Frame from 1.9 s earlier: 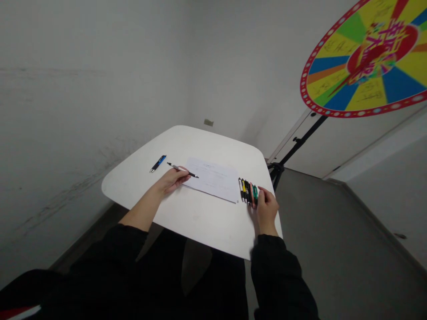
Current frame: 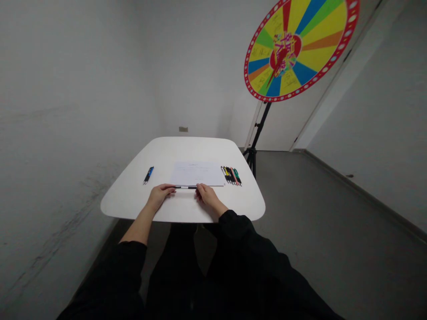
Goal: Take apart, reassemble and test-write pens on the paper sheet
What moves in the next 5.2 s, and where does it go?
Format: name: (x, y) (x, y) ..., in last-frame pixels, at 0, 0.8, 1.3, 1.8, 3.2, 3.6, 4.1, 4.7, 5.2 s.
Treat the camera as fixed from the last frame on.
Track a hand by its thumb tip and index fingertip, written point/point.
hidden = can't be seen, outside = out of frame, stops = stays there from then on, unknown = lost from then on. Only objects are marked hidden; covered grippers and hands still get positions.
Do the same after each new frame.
right hand: (198, 184)/(196, 193) (198, 187)/(198, 194) (198, 186)/(197, 194) (198, 187)/(196, 193) (203, 185)/(204, 184) (201, 190)/(202, 188) (200, 188)/(199, 186) (205, 184)/(205, 183) (203, 183)/(207, 180)

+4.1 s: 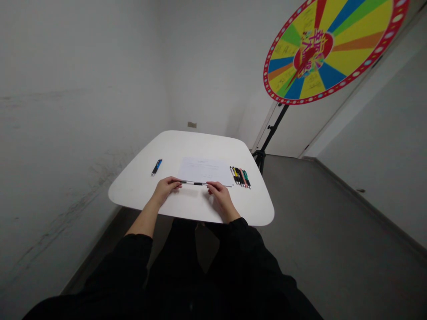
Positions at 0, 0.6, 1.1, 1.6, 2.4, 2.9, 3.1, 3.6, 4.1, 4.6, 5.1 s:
white pen barrel with black clip: (187, 182) (186, 181) (187, 184) (184, 190) stops
small black pen tip cone: hidden (212, 183) (211, 182) (203, 174) (191, 168) (189, 172) stops
thin pen ink refill: hidden hidden (207, 186) (205, 193) stops
black rubber pen grip: (198, 183) (197, 183) (198, 185) (196, 191) stops
left hand: (182, 183)/(180, 182) (181, 183)/(180, 181) (181, 184)/(179, 182) (177, 190)/(177, 188) stops
right hand: (209, 186)/(207, 184) (214, 182)/(214, 181) (212, 182)/(216, 178) (206, 171)/(207, 168) (190, 171)/(191, 169) (189, 175)/(189, 173) (189, 175)/(189, 173) (189, 175)/(189, 173) (190, 176)/(190, 173) (192, 176)/(191, 173) (196, 173)/(196, 171)

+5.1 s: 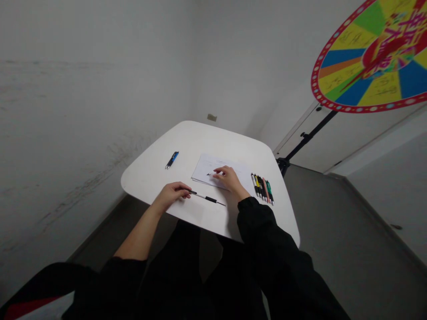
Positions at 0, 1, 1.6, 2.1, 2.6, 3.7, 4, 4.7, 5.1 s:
small metal pen spring: hidden hidden hidden (211, 189) (220, 177) (214, 176) stops
thin pen ink refill: (221, 204) (218, 188) (207, 188) (205, 190) (201, 189) stops
black rubber pen grip: (211, 199) (209, 187) hidden hidden hidden hidden hidden hidden hidden
left hand: (189, 192)/(190, 190) (191, 189)/(188, 185) (191, 194)/(206, 190) (187, 193)/(202, 189) (184, 193)/(198, 189) stops
right hand: (213, 174)/(213, 172) (218, 189)/(217, 188) (211, 191)/(209, 190) (212, 190)/(210, 190) (220, 178)/(219, 178) (217, 178)/(216, 179) (216, 178)/(216, 179) (222, 170)/(219, 173) (202, 192)/(202, 191)

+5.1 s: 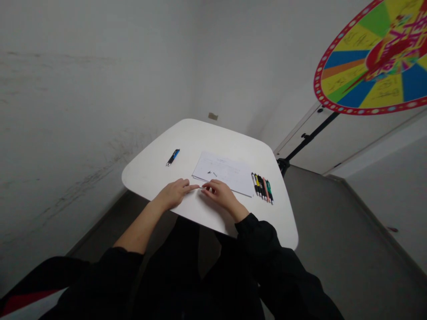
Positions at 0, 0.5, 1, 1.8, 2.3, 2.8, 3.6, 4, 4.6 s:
white pen barrel with black clip: hidden (190, 187) (189, 186) (190, 186) (190, 186) (190, 186) (191, 183) (198, 178) (195, 177)
thin pen ink refill: (201, 188) (203, 187) (220, 183) (221, 179) stops
black rubber pen grip: hidden (194, 187) (193, 186) (193, 186) (194, 186) (194, 186) (202, 186) stops
left hand: (185, 190)/(198, 188) (186, 189)/(192, 188) (184, 188)/(192, 188) (184, 189)/(193, 188) (184, 189)/(192, 188) (185, 189)/(192, 187) (190, 184)/(189, 176) (198, 176)/(196, 172) (195, 175)/(190, 171)
right hand: (203, 190)/(202, 189) (209, 190)/(206, 190) (228, 188)/(226, 190) (223, 183)/(223, 186) (221, 185)/(222, 186) (217, 183)/(217, 184) (204, 188)/(202, 187) stops

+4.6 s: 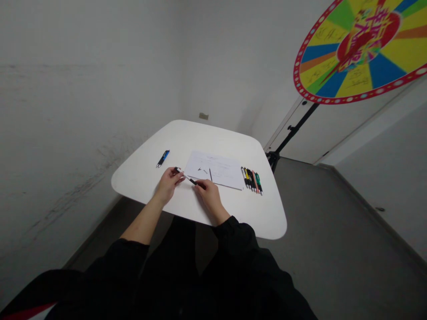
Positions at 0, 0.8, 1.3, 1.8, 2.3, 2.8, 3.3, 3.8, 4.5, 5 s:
black rubber pen grip: (193, 181) (194, 179) (195, 181) (196, 182) (196, 182) (196, 182) (196, 182) (198, 183) (220, 174) (224, 173)
right hand: (196, 186)/(194, 183) (206, 185)/(205, 183) (228, 176)/(228, 175) (227, 173)/(226, 172) (219, 174)/(216, 176) (218, 175)/(217, 176) (208, 177)/(204, 178) (202, 186)/(200, 185) (218, 178)/(218, 178) (224, 177)/(224, 178)

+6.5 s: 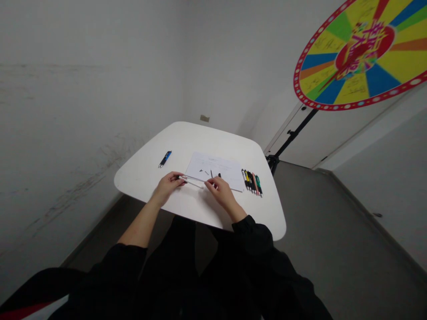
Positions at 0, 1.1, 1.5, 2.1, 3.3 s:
white pen barrel with black clip: (190, 180) (225, 171) (230, 171) (226, 176) (225, 180)
left hand: (185, 180)/(183, 176) (185, 179)/(183, 173) (185, 180)/(183, 173) (185, 179)/(183, 172) (186, 181)/(182, 186)
right hand: (206, 182)/(206, 185) (222, 178)/(223, 183) (229, 178)/(229, 182) (229, 185)/(228, 189) (235, 191)/(234, 198)

